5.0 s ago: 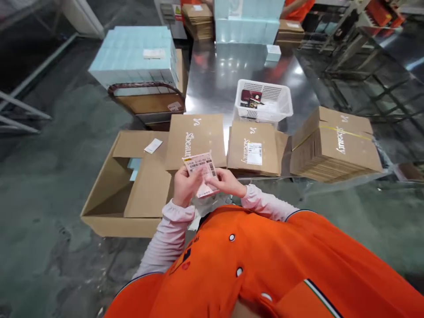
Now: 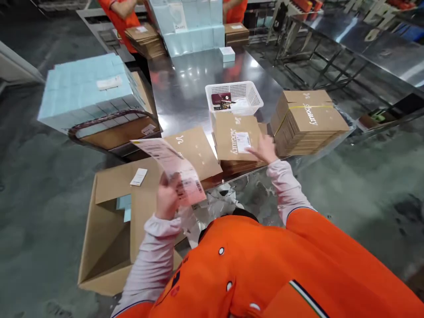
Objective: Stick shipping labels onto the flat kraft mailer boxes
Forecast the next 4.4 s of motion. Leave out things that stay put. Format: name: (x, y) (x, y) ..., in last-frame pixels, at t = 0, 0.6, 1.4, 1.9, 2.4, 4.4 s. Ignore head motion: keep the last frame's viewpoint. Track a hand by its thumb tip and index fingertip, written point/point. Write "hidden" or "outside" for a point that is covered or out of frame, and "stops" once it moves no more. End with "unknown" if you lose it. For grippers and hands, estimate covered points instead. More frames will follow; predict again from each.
strip of shipping labels: hidden (200, 188) (180, 192) (176, 176) (171, 157) (168, 170)
flat kraft mailer box: (194, 155) (194, 155) (194, 155) (194, 155) (228, 129) (245, 140)
right hand: (240, 151)/(248, 137) (194, 176)/(195, 176) (195, 192)/(185, 184) (214, 154)/(215, 146) (246, 130)/(252, 121) (212, 149)/(214, 139)

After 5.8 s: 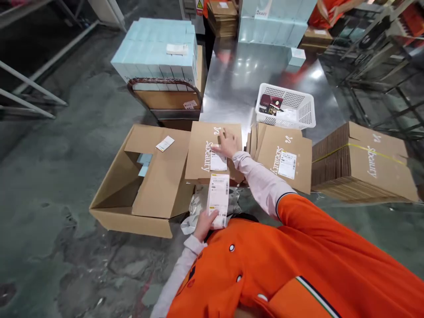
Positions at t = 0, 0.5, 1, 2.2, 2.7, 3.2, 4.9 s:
strip of shipping labels: (218, 201) (218, 180) (219, 150) (210, 201) (212, 181) (214, 152) (194, 156)
flat kraft mailer box: (213, 152) (216, 150) (277, 151) (285, 160) (285, 160) hidden hidden
flat kraft mailer box: hidden hidden (217, 150) (217, 150) (216, 151) (270, 153) (283, 160)
flat kraft mailer box: hidden hidden hidden hidden hidden (235, 152) (215, 152)
right hand: (212, 148)/(217, 133) (229, 160)/(233, 155) (291, 156)/(300, 150) (208, 162)/(211, 146) (232, 155)/(242, 154) (288, 154)/(299, 146) (228, 161)/(238, 157)

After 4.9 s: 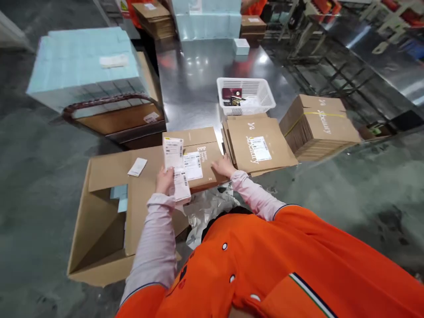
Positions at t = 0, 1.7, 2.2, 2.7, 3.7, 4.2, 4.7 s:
strip of shipping labels: (176, 170) hidden hidden (226, 185) (207, 203) (194, 187) (176, 162)
flat kraft mailer box: (195, 158) hidden (277, 139) (277, 139) (277, 139) (277, 139) hidden
flat kraft mailer box: hidden (190, 155) (190, 155) (190, 155) (190, 155) (194, 156) (260, 115)
white shipping label: hidden hidden hidden hidden (194, 165) (193, 164) (263, 131)

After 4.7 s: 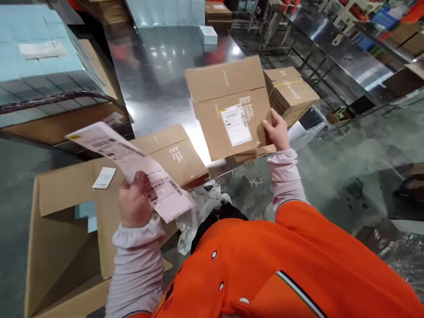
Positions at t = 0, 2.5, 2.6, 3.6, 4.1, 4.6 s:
strip of shipping labels: (136, 170) (144, 175) (156, 173) (182, 198) (178, 212) (174, 227)
flat kraft mailer box: (171, 157) (213, 112) (238, 115) (249, 128) stops
white shipping label: hidden hidden hidden (176, 189) (173, 174) (170, 170)
left hand: (143, 171)/(141, 169) (139, 173)/(147, 173) (154, 175)/(157, 175) (175, 189)/(178, 191) unknown
right hand: (260, 121)/(265, 112) (248, 119)/(251, 110) (250, 122)/(264, 109) (172, 189)/(178, 186) (168, 165)/(170, 162) (175, 201)/(167, 191)

